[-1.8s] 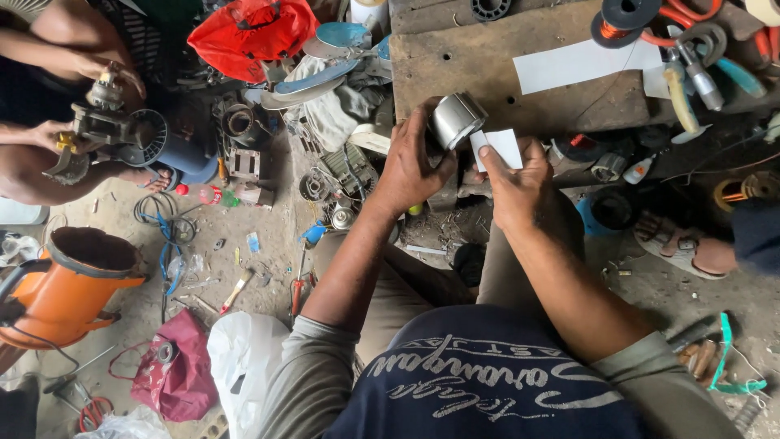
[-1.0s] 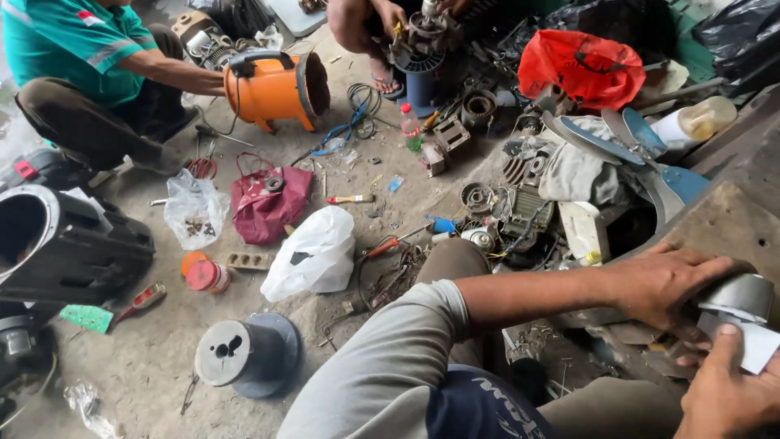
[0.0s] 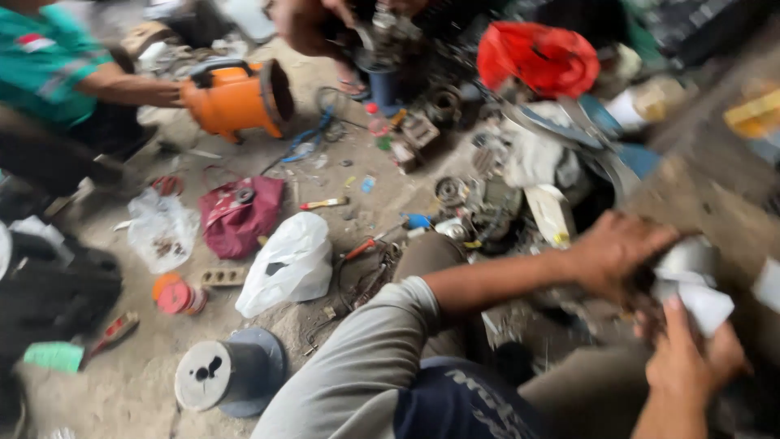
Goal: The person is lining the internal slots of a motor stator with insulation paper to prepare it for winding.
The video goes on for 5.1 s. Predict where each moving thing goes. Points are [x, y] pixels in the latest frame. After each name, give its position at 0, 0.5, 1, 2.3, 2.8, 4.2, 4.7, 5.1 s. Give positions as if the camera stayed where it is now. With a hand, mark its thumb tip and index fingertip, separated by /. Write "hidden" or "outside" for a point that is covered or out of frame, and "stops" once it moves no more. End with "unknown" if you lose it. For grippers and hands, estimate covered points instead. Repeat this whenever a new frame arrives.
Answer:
silver cylindrical motor stator: [686, 265] [690, 252] [693, 248] [697, 248] [702, 248] [708, 246] [699, 240] [700, 249]
small white insulation paper piece: [703, 306] [692, 291] [691, 286] [690, 277] [680, 280] [664, 275] [674, 278] [672, 281]
left hand: [647, 304]/[688, 225] [642, 302]/[704, 216] [645, 295]/[716, 214] [663, 287]/[700, 266] [656, 289]/[685, 271] [649, 285]/[674, 271] [641, 283]/[679, 276] [646, 291]/[682, 281]
right hand: [678, 300]/[685, 287] [675, 283]/[673, 296] [697, 294]/[715, 289] [694, 304]/[705, 284] [685, 304]/[688, 272] [670, 297]/[669, 287] [672, 299]/[699, 278] [671, 302]/[681, 280]

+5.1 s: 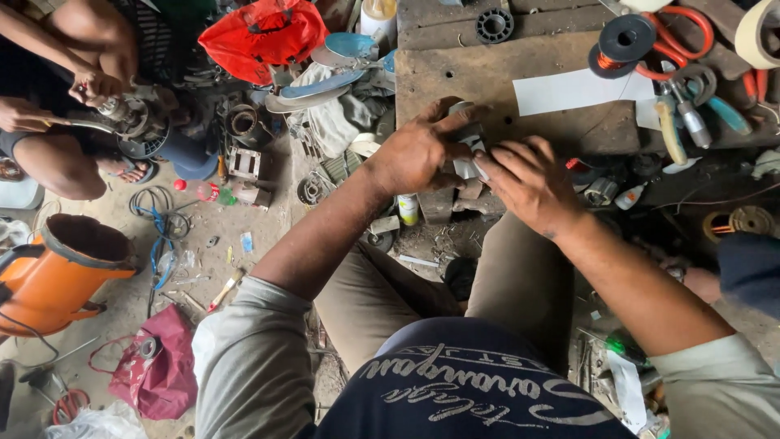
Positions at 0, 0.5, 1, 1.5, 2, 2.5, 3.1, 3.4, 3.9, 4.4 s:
silver cylindrical motor stator: [464, 124] [466, 119] [459, 115] [453, 122] [449, 118] [448, 120] [452, 121] [464, 123] [458, 128] [455, 123]
small white insulation paper piece: [470, 161] [467, 159] [461, 150] [457, 142] [450, 136] [450, 138] [452, 136] stops
left hand: [464, 182]/[474, 156] [461, 177]/[471, 153] [460, 170]/[478, 139] [447, 169]/[456, 89] [441, 156]/[455, 81] [446, 155]/[450, 83] [440, 154]/[462, 83] [452, 150]/[472, 89] [464, 157]/[475, 88] [438, 161]/[453, 84]
right hand: [485, 175]/[474, 156] [478, 169]/[474, 155] [473, 156]/[482, 143] [481, 160]/[463, 75] [477, 149]/[464, 73] [477, 148]/[462, 69] [478, 148]/[459, 57] [481, 153]/[456, 63] [479, 157]/[481, 72] [476, 157]/[456, 64]

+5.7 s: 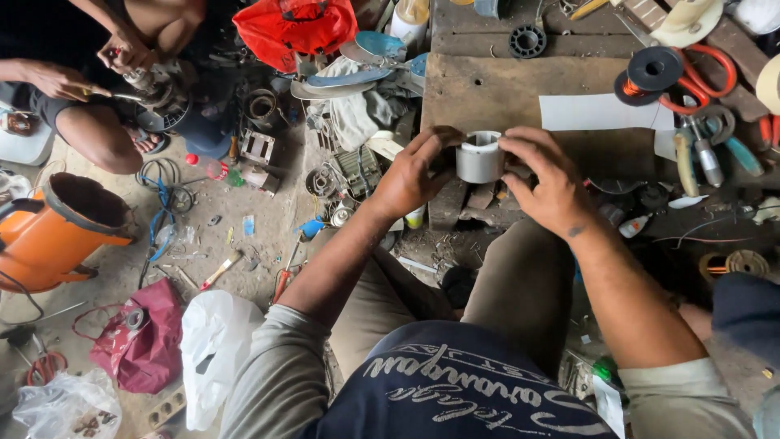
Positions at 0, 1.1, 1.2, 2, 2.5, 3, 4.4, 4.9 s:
silver cylindrical motor stator: [480, 157] [484, 130] [486, 131] [484, 136] [487, 137] [478, 131] [482, 138] hidden
small white insulation paper piece: [481, 140] [484, 148] [486, 150] [483, 155] [486, 154] [479, 148] [492, 155] hidden
left hand: [461, 171]/[460, 137] [474, 165]/[474, 102] [474, 164]/[476, 104] [469, 170]/[476, 103] [466, 169]/[473, 104] [474, 164]/[472, 100] [483, 148]/[470, 115] [458, 169]/[459, 148]
right hand: [504, 172]/[496, 137] [500, 162]/[508, 107] [499, 163]/[510, 109] [502, 163]/[512, 115] [506, 165]/[513, 123] [499, 163]/[507, 113] unknown

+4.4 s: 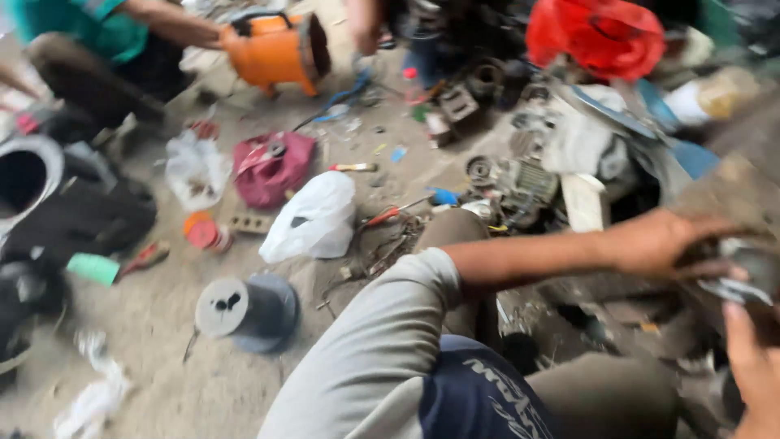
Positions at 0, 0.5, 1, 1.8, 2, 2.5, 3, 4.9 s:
silver cylindrical motor stator: [746, 268] hidden hidden hidden hidden hidden [692, 241] [692, 241]
small white insulation paper piece: [737, 290] hidden hidden hidden hidden hidden [686, 255] [686, 255]
left hand: [730, 277]/[749, 240] [656, 270]/[680, 255] [655, 238]/[670, 225] [524, 224]/[532, 204] [485, 231]/[490, 211] [509, 202]/[515, 179] [613, 263]/[643, 223] [621, 382]/[666, 311]

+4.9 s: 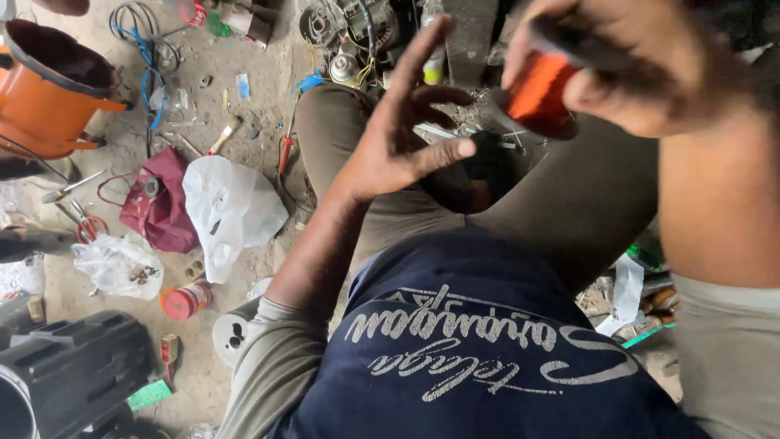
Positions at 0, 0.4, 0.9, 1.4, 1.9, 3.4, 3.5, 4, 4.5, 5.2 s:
black spool of copper wire: [551, 83] [510, 106] [427, 137] stops
thin copper wire strand: hidden hidden [462, 142] [298, 140] outside outside outside outside [302, 60] [327, 69]
left hand: [467, 150]/[439, 37] [400, 154]/[400, 150] [448, 149]/[446, 154] [117, 84]/[117, 68] outside outside outside outside outside outside
right hand: [587, 91]/[538, 41] [504, 127]/[495, 89] [470, 148]/[458, 148] [502, 163]/[485, 165] outside outside outside outside outside outside

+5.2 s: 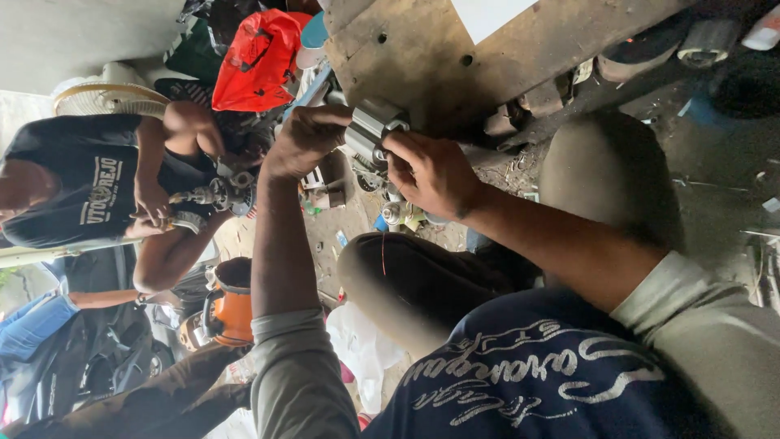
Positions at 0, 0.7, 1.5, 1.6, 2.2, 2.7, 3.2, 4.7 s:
small white insulation paper piece: hidden hidden [376, 142] [376, 142] [376, 142] [394, 143] [395, 145] [385, 140]
thin copper wire strand: [383, 250] [448, 182] [397, 138] [395, 141] [391, 151] [413, 133] [466, 185] [458, 167]
left hand: [351, 137]/[356, 122] [370, 157]/[343, 122] [418, 198]/[436, 198] [422, 194]/[443, 195] [398, 168]/[420, 185] [355, 127]/[366, 111] [361, 118]/[369, 106] [343, 118]/[350, 95]
right hand: [390, 157]/[380, 151] [471, 180]/[468, 184] [441, 150]/[423, 143] [428, 151]/[406, 140] [404, 147]/[386, 139] [413, 142]/[418, 139] [431, 145]/[422, 141] [414, 181]/[413, 182]

